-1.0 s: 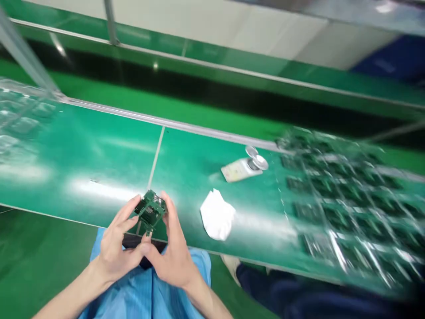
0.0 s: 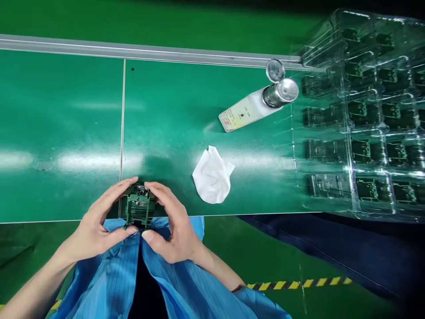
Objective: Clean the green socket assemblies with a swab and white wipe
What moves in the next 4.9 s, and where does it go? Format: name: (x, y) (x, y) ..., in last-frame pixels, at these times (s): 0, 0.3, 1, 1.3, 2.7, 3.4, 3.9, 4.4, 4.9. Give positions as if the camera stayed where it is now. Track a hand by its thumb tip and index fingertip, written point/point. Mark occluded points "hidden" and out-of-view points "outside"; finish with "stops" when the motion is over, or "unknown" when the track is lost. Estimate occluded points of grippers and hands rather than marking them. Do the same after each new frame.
green socket assembly: (138, 206) (137, 202) (132, 188) (132, 186) (138, 177) (126, 179) (139, 184) (140, 188) (133, 190)
white wipe: (212, 175) (212, 175) (180, 182) (178, 194) (147, 196) (194, 201) (146, 210) (247, 175) (207, 182)
left hand: (133, 221)/(129, 182) (137, 214)/(135, 184) (132, 203)/(122, 171) (137, 198)/(122, 171) (141, 193)/(134, 178) (134, 192)/(114, 169) (139, 197)/(133, 174) (148, 193)/(145, 169) (135, 199)/(135, 175)
right hand: (145, 231)/(148, 186) (149, 222)/(152, 185) (182, 190)/(178, 192) (191, 196)/(183, 195) (146, 203)/(137, 188) (197, 199)/(188, 203) (157, 213)/(142, 196) (260, 171)/(256, 175) (216, 187)/(210, 187)

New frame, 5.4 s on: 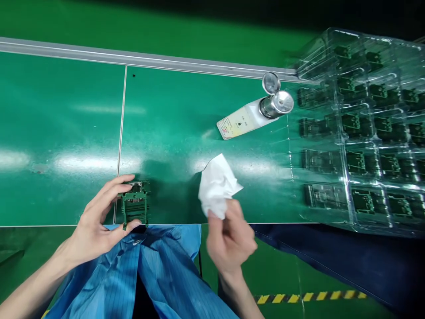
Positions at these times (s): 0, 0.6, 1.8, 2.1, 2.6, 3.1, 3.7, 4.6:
green socket assembly: (135, 203) (140, 212) (137, 212) (139, 215) (135, 215) (133, 210) (134, 211) (132, 205)
white wipe: (218, 184) (167, 209) (181, 210) (164, 210) (167, 211) (198, 172) (153, 213) (178, 179)
left hand: (134, 216)/(133, 186) (140, 230)/(138, 196) (138, 228)/(133, 194) (138, 232)/(136, 199) (132, 227)/(133, 194) (135, 220)/(134, 189) (132, 224)/(130, 192) (129, 223)/(124, 187)
right hand: (208, 204)/(201, 202) (148, 235)/(143, 241) (183, 234)/(181, 225) (153, 241)/(145, 244) (175, 227)/(165, 224) (201, 196)/(198, 187) (155, 220)/(149, 222) (181, 189)/(185, 176)

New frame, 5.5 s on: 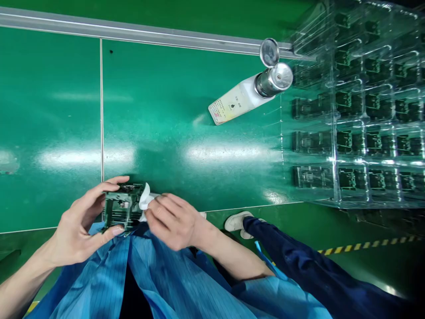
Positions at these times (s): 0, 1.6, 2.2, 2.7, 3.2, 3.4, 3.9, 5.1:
green socket assembly: (124, 207) (121, 200) (137, 202) (211, 184) (201, 178) (175, 174) (172, 170) (156, 175)
white wipe: (147, 201) (225, 164) stops
left hand: (116, 222)/(116, 187) (123, 214)/(115, 181) unknown
right hand: (152, 211)/(150, 214) (211, 170)/(227, 156) (123, 226)/(138, 176) (249, 180)/(203, 160) (206, 162)/(175, 160) (183, 198)/(194, 155) (151, 188)/(206, 149) (139, 198)/(185, 162)

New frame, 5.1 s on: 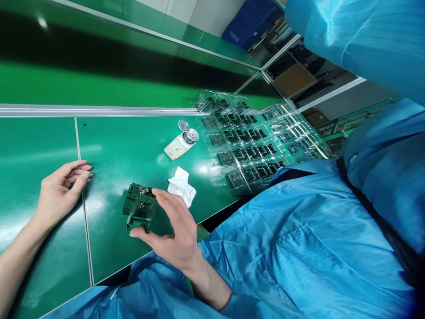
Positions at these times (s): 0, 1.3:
green socket assembly: (140, 207) (131, 227)
left hand: (90, 170)/(87, 163) (121, 241)/(125, 202)
right hand: (129, 232)/(156, 194) (132, 238)/(142, 200)

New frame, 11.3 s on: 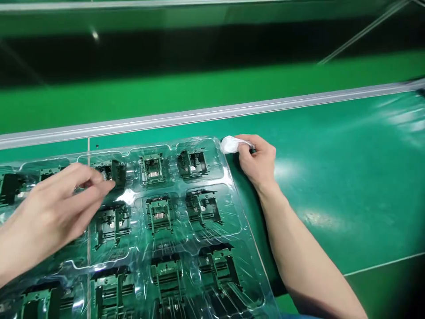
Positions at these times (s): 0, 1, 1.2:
green socket assembly: (110, 175) (112, 192) (113, 196)

